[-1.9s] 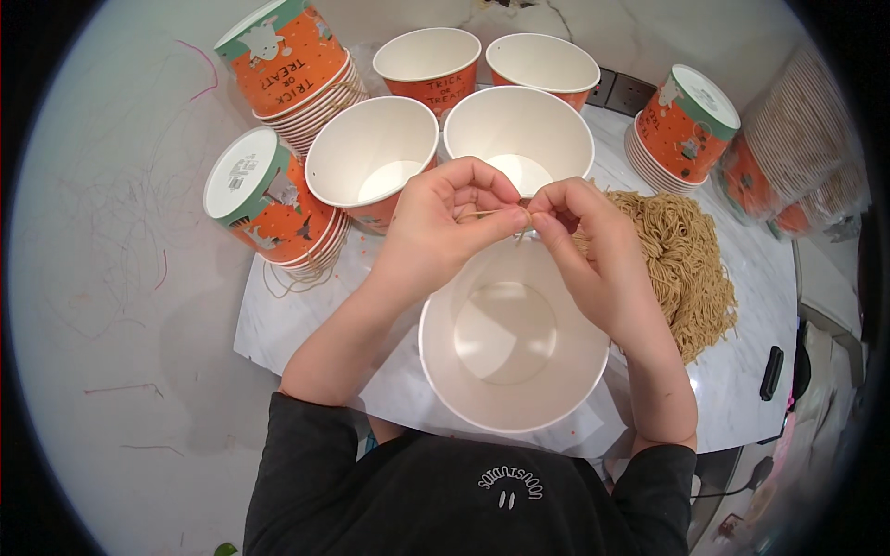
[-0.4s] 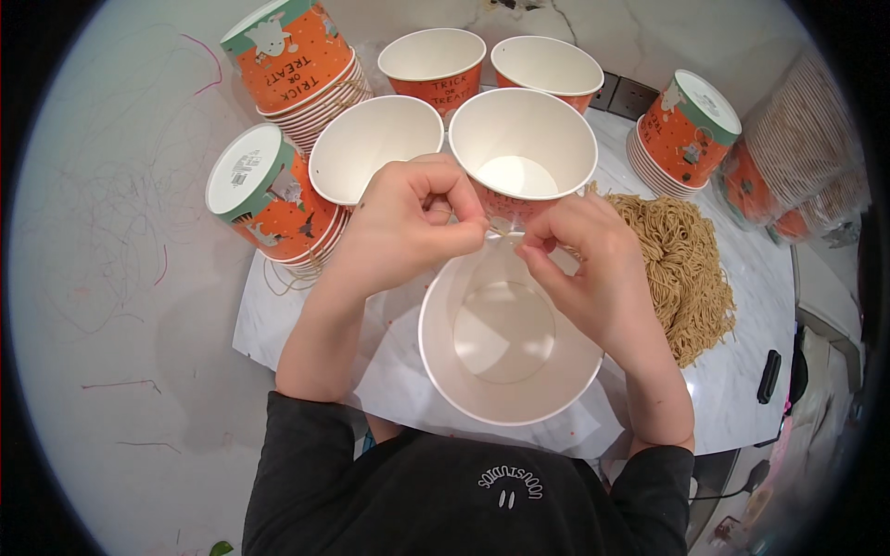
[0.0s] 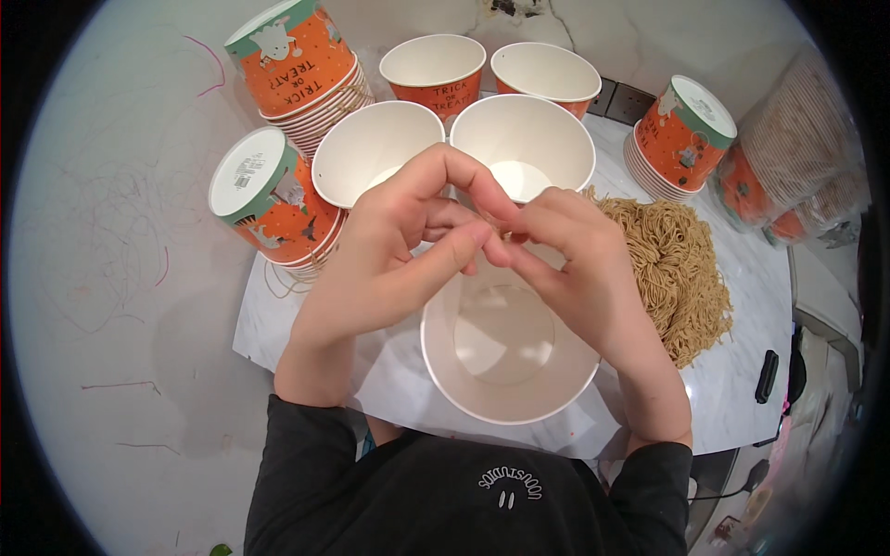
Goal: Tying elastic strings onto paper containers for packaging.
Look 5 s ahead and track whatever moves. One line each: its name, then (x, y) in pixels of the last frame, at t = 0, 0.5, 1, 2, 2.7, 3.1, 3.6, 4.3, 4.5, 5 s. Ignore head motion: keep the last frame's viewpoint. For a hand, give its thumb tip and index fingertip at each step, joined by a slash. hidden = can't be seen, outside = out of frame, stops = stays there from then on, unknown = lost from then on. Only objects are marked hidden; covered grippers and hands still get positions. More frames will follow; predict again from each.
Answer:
orange Halloween paper bucket: (510, 328) (501, 359) (488, 359) (503, 287) (511, 295) (511, 295) (511, 295) (488, 310) stops
tan elastic string: (498, 236) (417, 228) (394, 258) (363, 213) (522, 248) (480, 257) (505, 293) (535, 278) (534, 253) (512, 254)
left hand: (490, 233)/(491, 203) (327, 185)/(285, 186) (326, 197)/(280, 208) (196, 237)/(161, 263) (426, 277)/(446, 255) (474, 263)/(437, 231) (495, 312)/(464, 272) (462, 302)/(486, 261) (467, 275)/(479, 227) (473, 288)/(485, 236)
right hand: (507, 257)/(513, 239) (494, 280)/(488, 270) (468, 280)/(454, 256) (528, 209)/(523, 195) (614, 208)/(621, 216) (493, 271)/(470, 246) (523, 306)/(515, 296) (563, 284)/(560, 274) (558, 264)/(562, 256) (538, 279)/(538, 262)

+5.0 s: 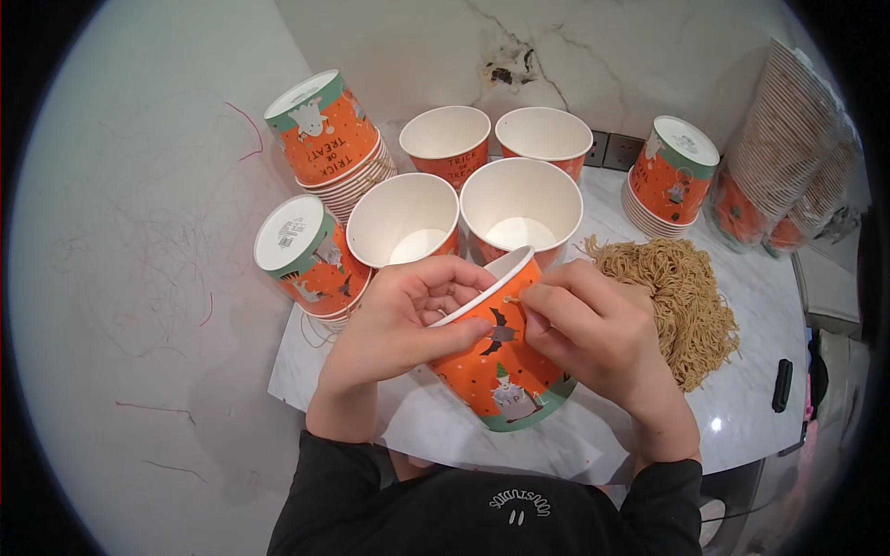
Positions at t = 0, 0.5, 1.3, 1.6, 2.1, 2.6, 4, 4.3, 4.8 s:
orange Halloween paper bucket: (501, 345) (472, 343) (505, 330) (503, 333) (516, 395) (531, 388) (522, 373) stops
tan elastic string: (515, 299) (508, 297) (505, 281) (506, 285) (510, 318) (506, 309) (481, 365) stops
left hand: (485, 328)/(494, 287) (480, 307)/(494, 288) (481, 293)/(485, 279) (494, 304)/(490, 282) (512, 316)/(491, 292) (501, 305)/(496, 305) (488, 291)/(492, 278) (475, 289)/(479, 279) (490, 293)/(480, 288)
right hand: (538, 318)/(535, 303) (526, 319)/(520, 307) (539, 298)/(533, 279) (523, 311)/(513, 277) (526, 325)/(523, 315) (522, 320)/(518, 313) (520, 280)/(526, 274) (519, 276)/(520, 272) (510, 285)/(520, 274)

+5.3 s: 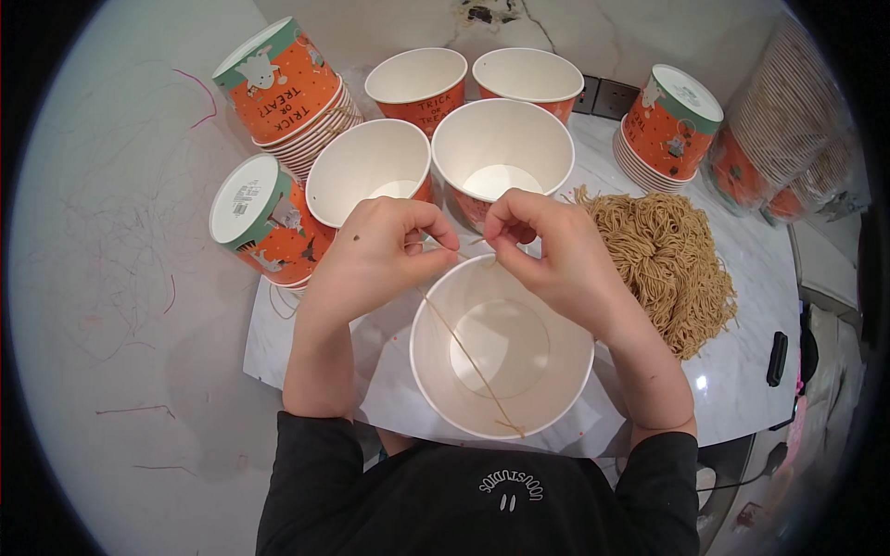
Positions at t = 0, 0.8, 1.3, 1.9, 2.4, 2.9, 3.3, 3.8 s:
orange Halloween paper bucket: (502, 346) (500, 349) (498, 340) (498, 346) (497, 346) (498, 337) (498, 340) (504, 324)
left hand: (447, 260)/(441, 252) (465, 255)/(471, 252) (480, 234)/(483, 234) (480, 239)/(483, 243) (475, 248)/(480, 242) (478, 241)/(475, 229) (484, 242)/(484, 232) (491, 220)/(490, 209)
right hand: (499, 245)/(501, 232) (492, 273)/(497, 259) (481, 262)/(499, 249) (493, 258)/(500, 245) (494, 264)/(496, 251) (499, 253)/(503, 241) (498, 251)/(505, 240) (515, 218)/(523, 213)

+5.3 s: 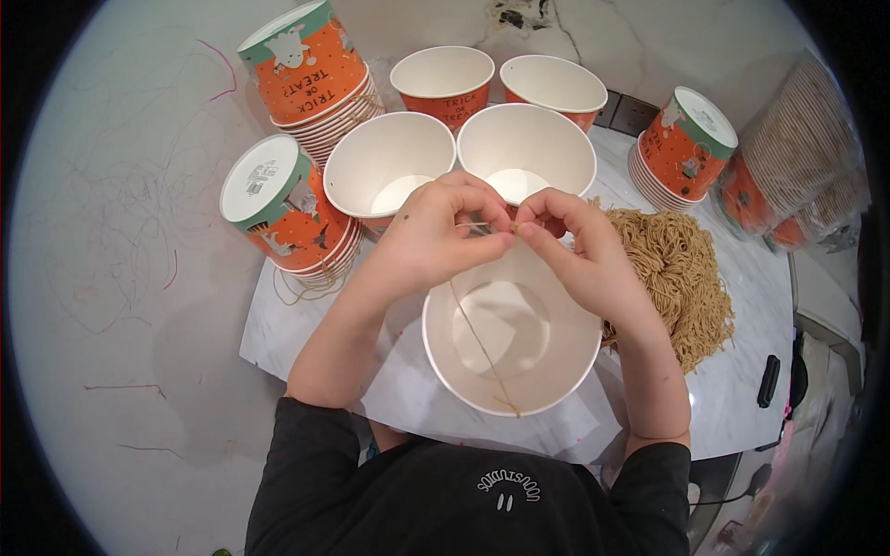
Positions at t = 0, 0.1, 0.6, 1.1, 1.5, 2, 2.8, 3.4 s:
orange Halloween paper bucket: (512, 324) (512, 324) (510, 327) (509, 333) (511, 336) (507, 351) (495, 377) (380, 310)
tan elastic string: (470, 324) (468, 324) (472, 325) (471, 331) (470, 332) (497, 252) (458, 322) (251, 388)
left hand: (505, 243)/(501, 234) (506, 241)/(499, 234) (505, 235)/(502, 234) (492, 240)/(494, 238) (475, 233)/(473, 227) (496, 242)/(489, 216) (438, 350)/(367, 357) (201, 427)/(138, 435)
right hand: (525, 229)/(526, 232) (526, 234)/(529, 231) (526, 243)/(531, 238) (517, 254)/(526, 245) (520, 260)/(533, 256) (505, 263)/(505, 251) (493, 292)/(486, 278) (490, 293)/(458, 196)

